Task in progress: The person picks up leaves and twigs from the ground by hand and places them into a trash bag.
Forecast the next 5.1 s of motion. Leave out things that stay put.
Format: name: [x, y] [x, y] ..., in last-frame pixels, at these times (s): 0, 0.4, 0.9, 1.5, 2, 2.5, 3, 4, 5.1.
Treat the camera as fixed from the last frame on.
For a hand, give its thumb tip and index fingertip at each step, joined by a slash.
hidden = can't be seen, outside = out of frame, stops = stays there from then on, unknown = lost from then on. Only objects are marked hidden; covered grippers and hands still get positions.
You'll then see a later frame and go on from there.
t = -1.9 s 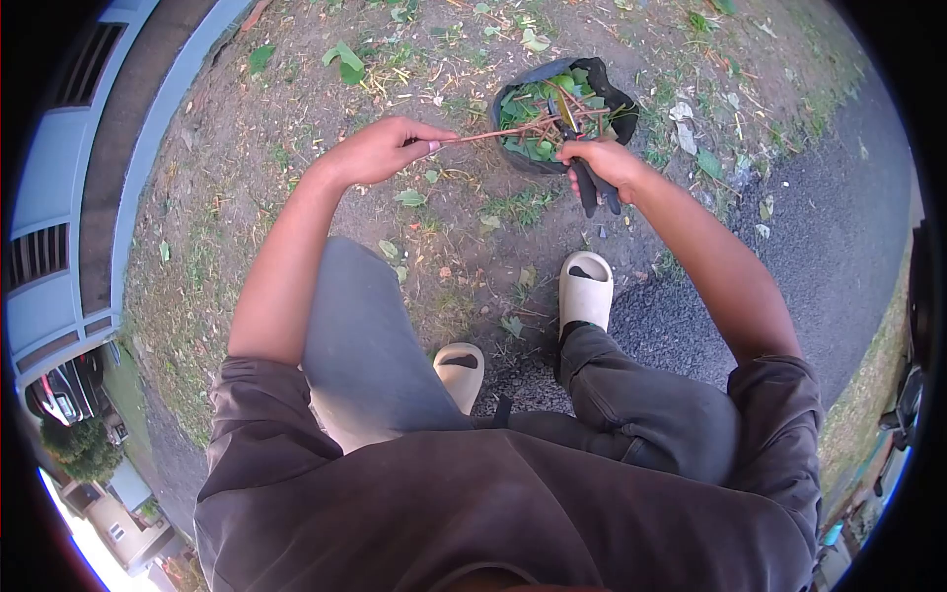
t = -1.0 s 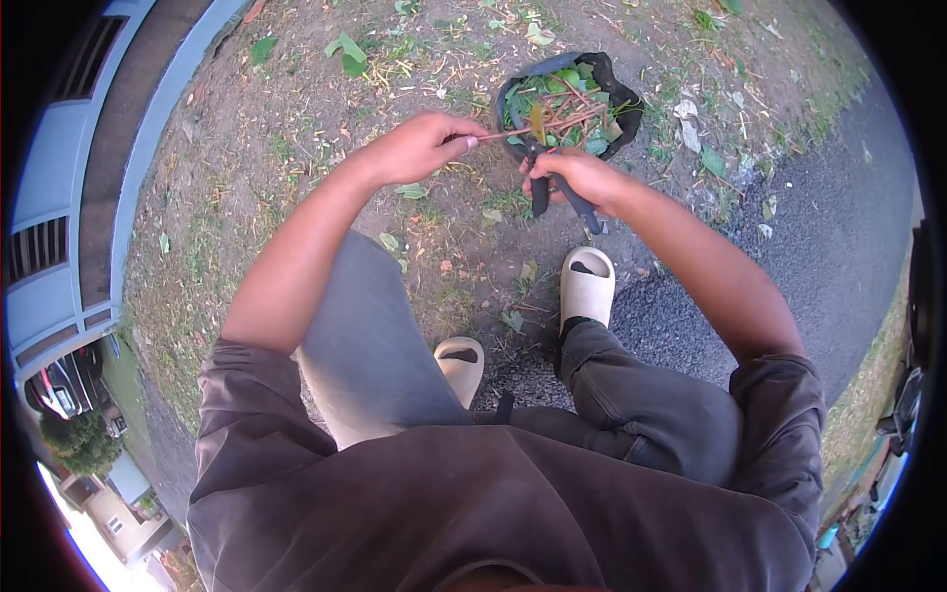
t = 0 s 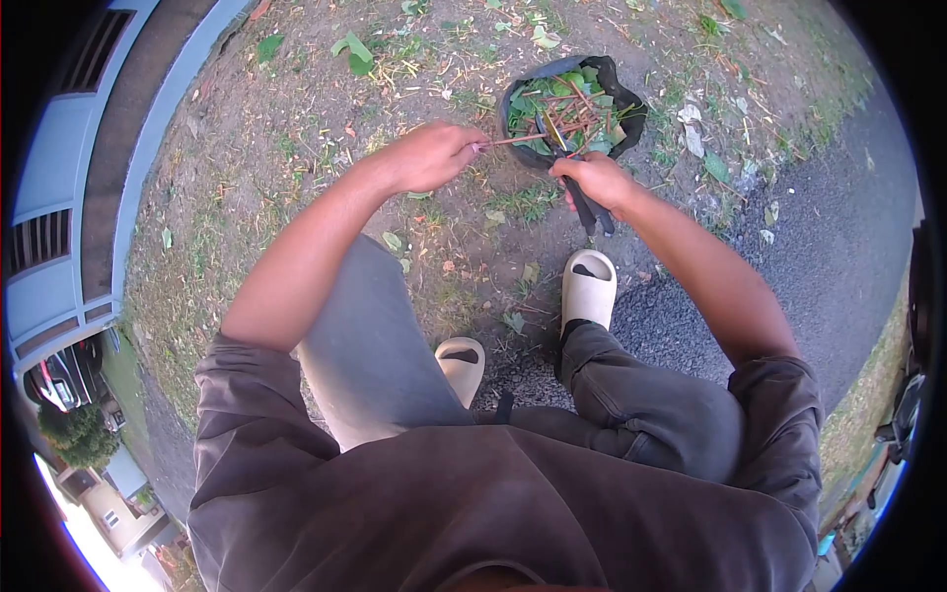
black pruning shears: [568, 169] [564, 166] [537, 170] [568, 150] [577, 155] [541, 194] [590, 270] [576, 266] [526, 164]
long reddish twig: [515, 141] [510, 111] [515, 128] [526, 126] hidden hidden hidden hidden hidden
small leafy sprig: [419, 194] [419, 194] [419, 194] [419, 194] [419, 194] [419, 194] [419, 194] hidden [485, 122]
left hand: [475, 148]/[481, 143] [470, 134]/[481, 129] [489, 130]/[495, 139] [479, 119]/[484, 114] [445, 105]/[445, 102] [426, 101]/[432, 96] [418, 184]/[421, 182] [450, 233]/[455, 212] [469, 120]/[479, 121]
right hand: [551, 170]/[564, 183] [554, 170]/[555, 184] [520, 177]/[528, 188] [552, 154]/[558, 169] [561, 156]/[570, 172] [530, 208]/[541, 223] [597, 286]/[607, 271] [580, 282]/[593, 270] [514, 172]/[502, 171]

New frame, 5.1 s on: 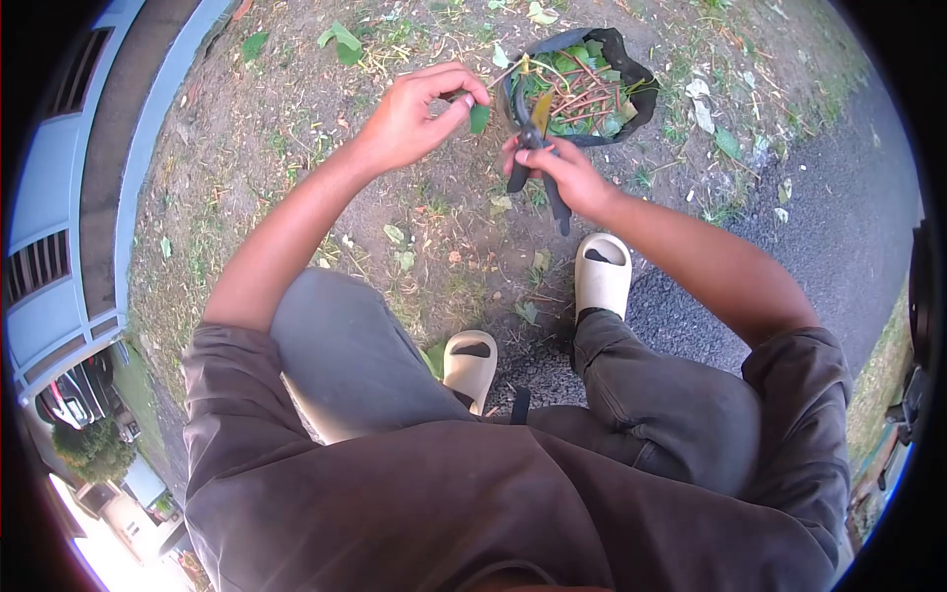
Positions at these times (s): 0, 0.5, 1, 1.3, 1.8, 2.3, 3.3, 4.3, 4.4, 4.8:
black pruning shears: [533, 145] [542, 136] [551, 117] [549, 118] [551, 191] [607, 168] [681, 141] [626, 3] [620, 14] [613, 3]
small leafy sprig: [485, 101] [501, 114] [507, 136] [509, 139] [543, 103] hidden hidden hidden hidden hidden
large pale green leaf: [345, 41] [345, 41] [345, 41] [345, 41] [345, 41] [345, 41] [345, 41] [345, 41] [330, 43] [377, 40]
left hand: [467, 99]/[478, 100] [489, 106]/[500, 107] [502, 125]/[510, 127] [505, 130]/[514, 131] [510, 107]/[529, 93] [440, 152]/[431, 147] [228, 38]/[219, 48] [349, 65]/[364, 39] [343, 62]/[356, 41] [377, 0]/[370, 2]
right hand: [520, 155]/[507, 154] [533, 144]/[515, 149] [545, 121]/[527, 133] [539, 125]/[533, 140] [540, 194]/[540, 216] [586, 280]/[595, 266] [683, 155]/[689, 136] outside [620, 20]/[630, 16] [610, 7]/[622, 6]

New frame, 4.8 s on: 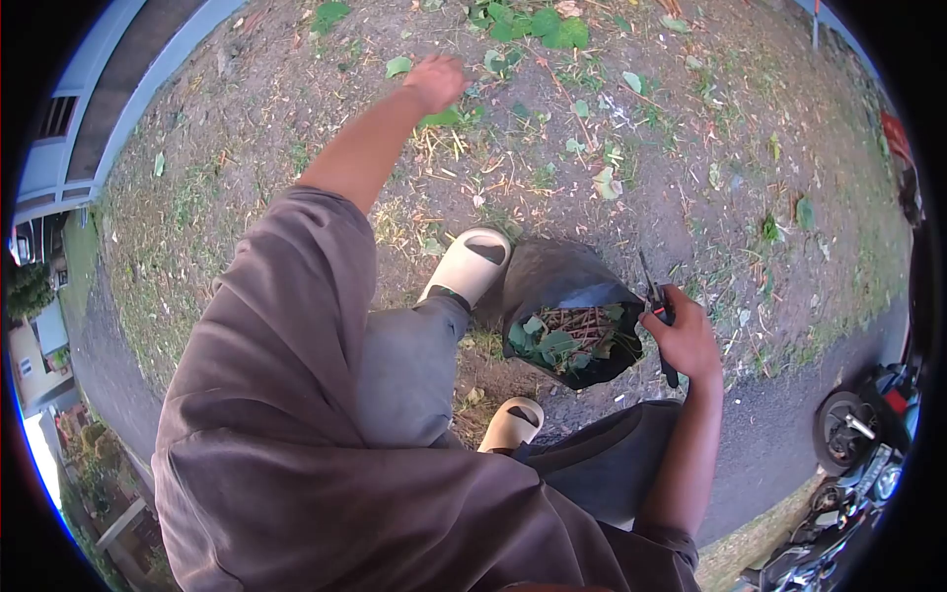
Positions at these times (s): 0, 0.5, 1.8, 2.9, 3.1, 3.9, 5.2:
black pruning shears: [658, 303] [681, 329] [688, 348] [673, 333] [676, 333] [668, 339] [688, 353]
large pale green leaf: [442, 117] [538, 135] [580, 327] [582, 348] [581, 348] [577, 342] [598, 362]
thin reddish stem: [561, 86] hidden hidden [626, 332] [622, 335] [595, 337] [638, 363]
left hand: [466, 86]/[459, 78] [558, 115]/[560, 112] [539, 355]/[543, 349] [571, 327]/[584, 325] [551, 331]/[573, 330] [532, 314]/[549, 317] [593, 355]/[619, 356]
right hand: [649, 316]/[665, 303] [674, 340]/[687, 331] [676, 359]/[685, 353] [661, 346]/[673, 338] [662, 348]/[676, 340] [659, 355]/[670, 342] [680, 373]/[694, 364]

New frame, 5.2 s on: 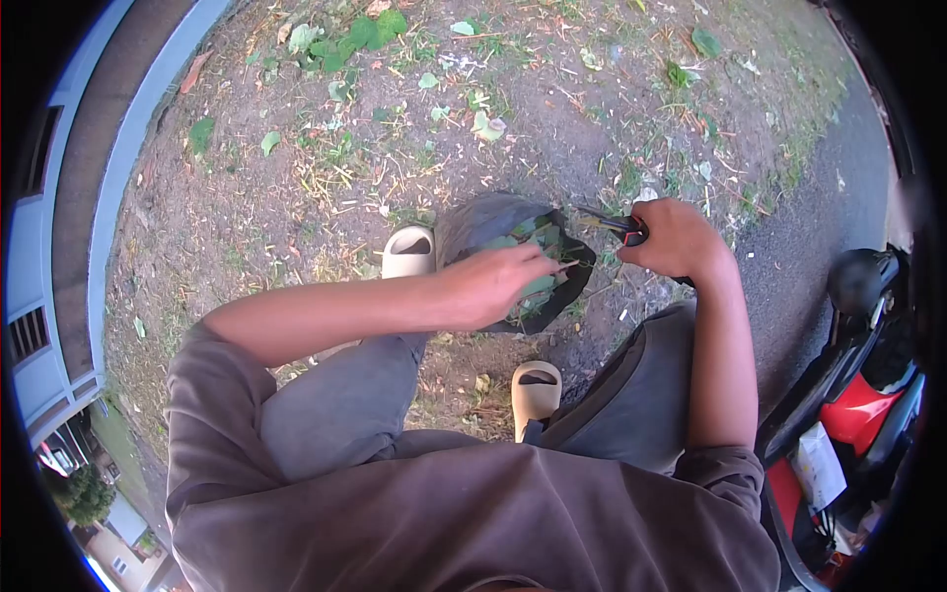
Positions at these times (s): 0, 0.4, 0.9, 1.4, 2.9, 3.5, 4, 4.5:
black pruning shears: [627, 228] [621, 239] [588, 236] hidden [534, 189] [608, 147] [598, 134] [594, 130]
large pale green leaf: [533, 289] [512, 258] [503, 263] [516, 266] hidden [440, 241] stops
left hand: [515, 284]/[547, 272] [519, 307]/[554, 279] [475, 285]/[505, 239] [494, 293]/[519, 237] [485, 268]/[498, 227] [301, 374]/[302, 376] [286, 363]/[283, 369] [304, 344]/[278, 344]
right hand: [630, 253]/[645, 236] [621, 264]/[636, 248] [590, 268]/[603, 242] [531, 272]/[539, 237] [532, 207]/[529, 191] [607, 126]/[588, 124] [591, 117]/[573, 118] [588, 120]/[570, 121]

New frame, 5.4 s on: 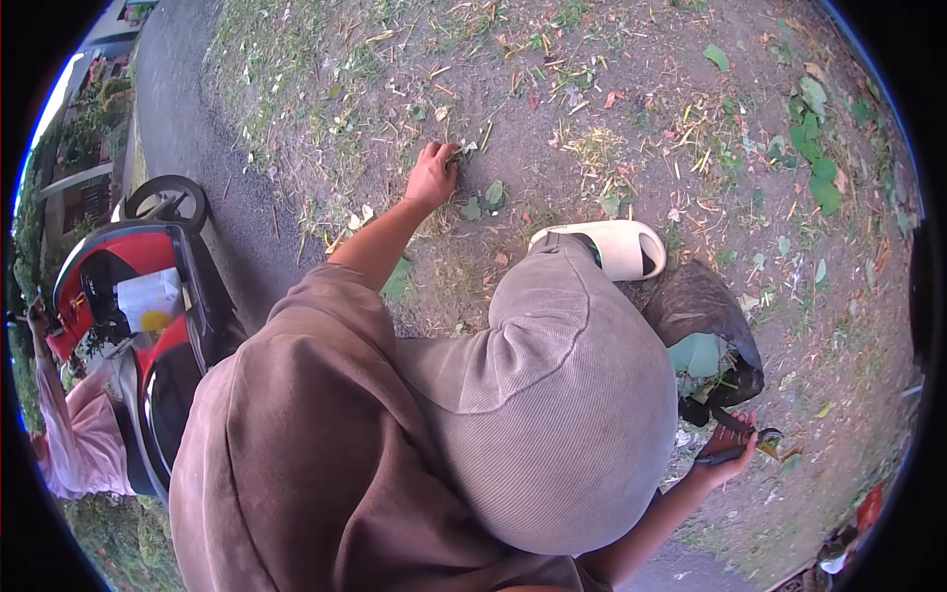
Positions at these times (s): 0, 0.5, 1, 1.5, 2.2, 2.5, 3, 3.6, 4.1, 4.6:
black pruning shears: [750, 438] [748, 442] [746, 443] [747, 440] [742, 441] [743, 441] [744, 442] [745, 447] [762, 472] [741, 477]
small twig with pale leaf bits: [475, 144] [475, 144] [475, 144] [475, 144] [475, 144] [475, 144] [490, 132] [580, 119] [753, 424] hidden
left hand: [450, 161]/[453, 144] [452, 174]/[451, 159] [427, 164]/[427, 159] [445, 186]/[438, 171] [439, 173]/[435, 169] [448, 150]/[456, 155] [484, 128]/[472, 129] [555, 123]/[552, 129] [719, 390]/[726, 389] [464, 174]/[458, 144]
right hand: [757, 436]/[754, 413] [756, 441]/[753, 416] [755, 444]/[752, 418] [753, 441]/[749, 417] [752, 444]/[748, 418] [752, 445]/[749, 419] [751, 446]/[747, 421] [751, 448]/[748, 423] [763, 472]/[762, 446] [752, 481]/[749, 457]

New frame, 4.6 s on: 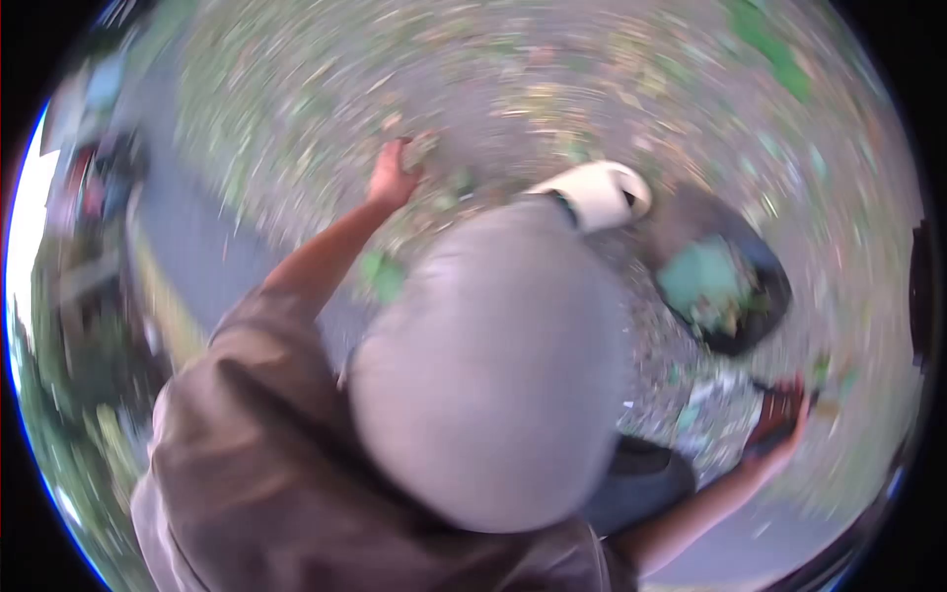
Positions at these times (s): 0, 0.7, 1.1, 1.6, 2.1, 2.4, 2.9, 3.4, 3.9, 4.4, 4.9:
black pruning shears: [796, 403] [797, 365] [802, 371] [797, 388] [796, 394] [792, 395] [790, 395] [798, 414] [817, 409] [810, 392] [799, 362]
broad green leaf with stalk: [383, 275] [366, 280] [376, 244] [397, 224] [403, 216] [404, 207] [464, 217] [554, 235] [670, 268] [728, 317] [728, 317]
left hand: [421, 167]/[409, 142] [346, 265]/[350, 263] [380, 204]/[373, 209] [381, 186]/[380, 190] [401, 190]/[393, 189] [404, 191]/[397, 188] [437, 185]/[432, 182] [490, 127]/[487, 128] [753, 320]/[757, 299] [749, 303]/[747, 291] [759, 261]/[767, 258]
right hand: [808, 405]/[799, 379] [805, 363]/[791, 341] [809, 371]/[796, 346] [807, 392]/[796, 366] [801, 396]/[791, 370] [799, 397]/[790, 369] [795, 394]/[788, 369] [805, 413]/[798, 385] [818, 409]/[811, 380] [809, 388]/[804, 365] [799, 352]/[795, 334]

